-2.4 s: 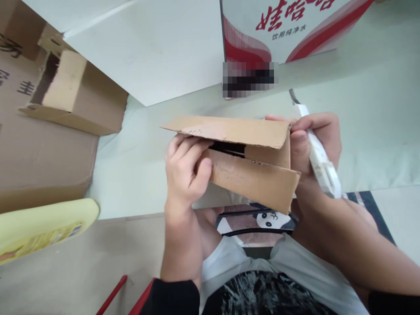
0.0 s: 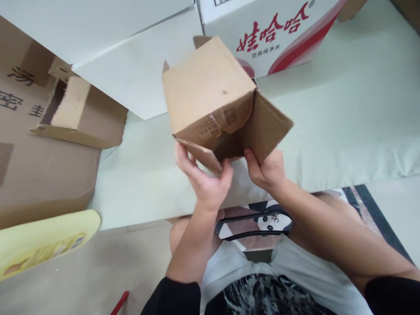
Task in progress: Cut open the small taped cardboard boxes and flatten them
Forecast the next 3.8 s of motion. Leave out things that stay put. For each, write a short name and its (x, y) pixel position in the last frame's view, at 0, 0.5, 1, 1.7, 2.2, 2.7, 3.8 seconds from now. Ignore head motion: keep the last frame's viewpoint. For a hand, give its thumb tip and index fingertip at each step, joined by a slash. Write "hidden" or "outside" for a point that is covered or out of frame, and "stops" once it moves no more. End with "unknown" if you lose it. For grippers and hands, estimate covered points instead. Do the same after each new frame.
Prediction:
small brown cardboard box: (220, 105) (193, 126) (186, 132) (208, 131) (204, 134) (211, 125) (228, 165)
left hand: (230, 162)/(180, 144) (187, 158)/(171, 142) (171, 159)/(152, 148) (154, 170)/(161, 192) (156, 166)/(162, 190) (139, 154)/(158, 150) (166, 158)/(191, 153)
right hand: (245, 152)/(238, 133) (236, 164)/(213, 152) (230, 166)/(206, 160) (236, 146)/(253, 121) (252, 133)/(256, 125) (265, 131)/(263, 123) (275, 135)/(267, 121)

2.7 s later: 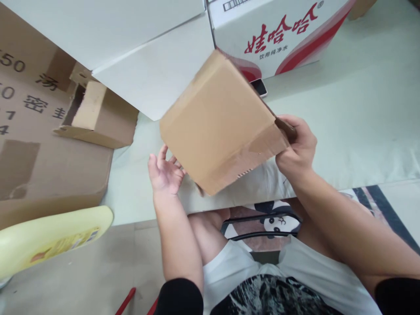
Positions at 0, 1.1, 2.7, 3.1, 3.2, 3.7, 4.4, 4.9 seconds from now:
small brown cardboard box: (220, 124) (237, 162) (238, 188) (224, 184) (220, 181) (222, 173) (223, 146) (228, 129)
left hand: (151, 152)/(168, 149) (177, 156)/(199, 151) unknown
right hand: (274, 129)/(271, 122) (284, 132)/(275, 119) (266, 135)/(265, 134) (258, 137)/(260, 120) (255, 140)/(258, 120) (262, 130)/(264, 117) (279, 120)/(282, 113) (291, 116)/(300, 114)

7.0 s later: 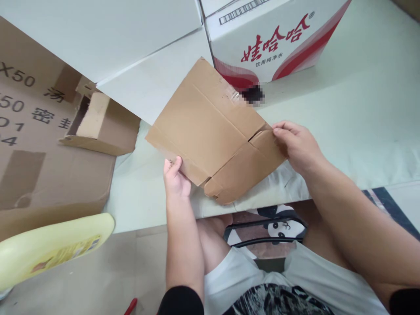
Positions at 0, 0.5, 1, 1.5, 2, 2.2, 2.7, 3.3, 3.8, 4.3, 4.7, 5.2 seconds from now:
small brown cardboard box: (213, 136) (220, 142) (220, 141) (222, 143) (224, 140) (224, 137) (222, 139) (222, 144) (221, 145) (222, 146) (220, 149) (220, 151)
right hand: (271, 132)/(272, 134) (262, 139)/(266, 141) (263, 135)/(270, 141) (262, 138)/(268, 143) (266, 135)/(271, 142) (268, 135)/(273, 142) (264, 137)/(270, 143) (258, 143)/(262, 149) (254, 144)/(254, 148) (254, 144)/(254, 149) (252, 147)/(250, 150) (248, 149)/(246, 149)

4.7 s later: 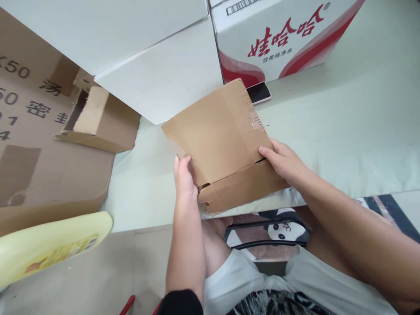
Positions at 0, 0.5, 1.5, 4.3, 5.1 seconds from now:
small brown cardboard box: (223, 149) (225, 151) (197, 125) (173, 228) (173, 228)
small taped cardboard box: (103, 119) (103, 119) (103, 119) (103, 119) (108, 146)
left hand: (190, 155)/(185, 152) (182, 153)/(184, 151) (160, 158)/(162, 155) (147, 176)/(154, 180) (116, 196)/(131, 196)
right hand: (257, 147)/(255, 150) (254, 149)/(251, 149) (255, 150)/(262, 142) (237, 78)/(251, 72) (103, 120)/(101, 121)

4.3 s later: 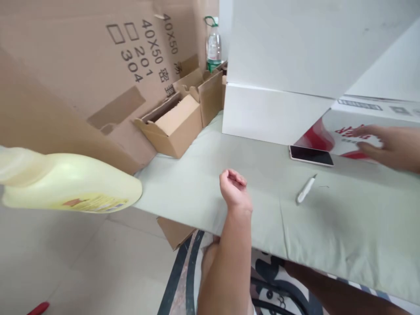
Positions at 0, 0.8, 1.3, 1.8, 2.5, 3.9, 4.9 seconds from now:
small taped cardboard box: (172, 124) (174, 124) (115, 116) (216, 59) (343, 194) (317, 209) (308, 196)
open cardboard box with torn edges: (205, 92) (205, 92) (233, 110) (281, 139) (308, 131) stops
left hand: (227, 168)/(229, 175) (184, 170)/(190, 177) (242, 164)/(239, 176) (358, 286)/(331, 292) unknown
right hand: (342, 139)/(349, 140) (199, 105)/(195, 105) (201, 97)/(196, 102) (285, 92)/(272, 90) (411, 197)/outside (335, 209)/(341, 197) (355, 229)/(331, 208)

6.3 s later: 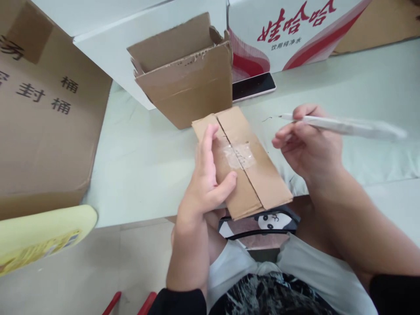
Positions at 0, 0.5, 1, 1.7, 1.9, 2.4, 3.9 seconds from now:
left hand: (238, 176)/(213, 125) (248, 176)/(231, 127) (248, 176)/(232, 128) (245, 171)/(240, 135) (244, 170)/(242, 138) (244, 168)/(246, 146) (243, 165)/(248, 154)
right hand: (287, 123)/(293, 121) (282, 149)/(277, 139) (261, 174)/(261, 168) (260, 175)/(263, 172) (261, 178)/(266, 174) (261, 178)/(268, 175) (263, 178)/(262, 174)

